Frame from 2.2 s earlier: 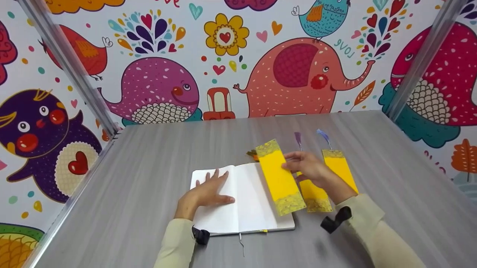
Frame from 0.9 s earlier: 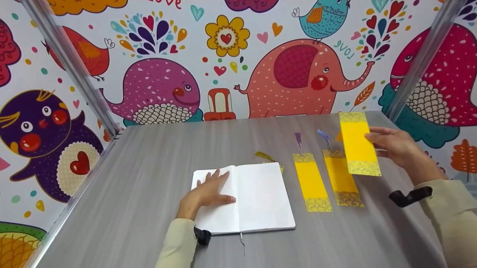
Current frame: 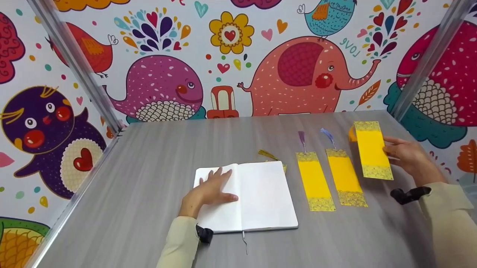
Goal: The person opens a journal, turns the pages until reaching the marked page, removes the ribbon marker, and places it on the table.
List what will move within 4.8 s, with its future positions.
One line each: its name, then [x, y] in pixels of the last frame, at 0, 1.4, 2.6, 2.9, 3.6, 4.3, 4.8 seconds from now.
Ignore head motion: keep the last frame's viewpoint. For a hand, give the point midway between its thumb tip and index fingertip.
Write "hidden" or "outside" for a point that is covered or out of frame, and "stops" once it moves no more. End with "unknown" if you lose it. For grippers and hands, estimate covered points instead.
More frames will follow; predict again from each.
yellow bookmark with orange tassel: [373, 150] hidden [379, 184] stops

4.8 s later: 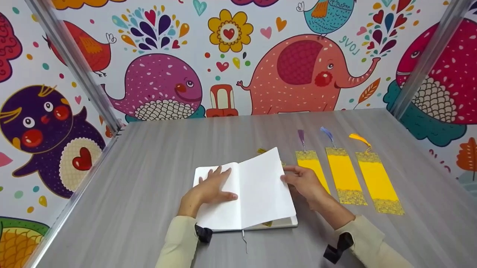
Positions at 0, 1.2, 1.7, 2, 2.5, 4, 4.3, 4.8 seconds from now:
yellow bookmark with olive tassel: [283, 166] [283, 166] [283, 166] [283, 166] [283, 166] [283, 166] [283, 166] [266, 192]
left hand: [233, 185] [211, 172] [201, 167] [208, 170] [223, 179] unknown
right hand: [281, 176] [240, 194] [230, 213] [230, 218] [231, 226] [266, 173] [276, 165] [283, 167]

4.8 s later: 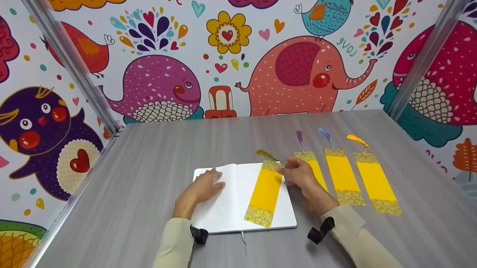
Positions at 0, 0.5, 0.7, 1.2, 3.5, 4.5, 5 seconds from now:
yellow bookmark with olive tassel: [265, 193] [265, 193] [264, 193] [265, 193] [399, 165] hidden hidden
right hand: [282, 168] [278, 173] [275, 174] [277, 172] [402, 149] unknown

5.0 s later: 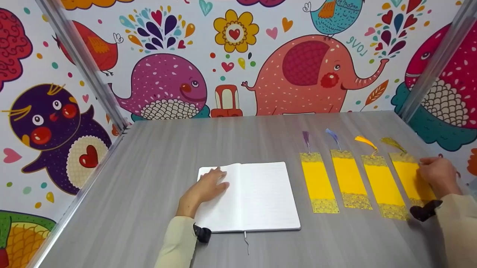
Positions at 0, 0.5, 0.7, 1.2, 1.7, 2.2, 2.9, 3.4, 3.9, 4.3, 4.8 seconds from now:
green hardcover journal: [245, 197] [245, 197] [245, 197] [244, 197] [244, 196] [243, 195] [244, 195] [247, 193] [257, 193] [266, 192] [269, 193]
left hand: [226, 181] [226, 182] [223, 184] [218, 184] [212, 178] [211, 185] [198, 173] [209, 168] [227, 157] [246, 167] [266, 183]

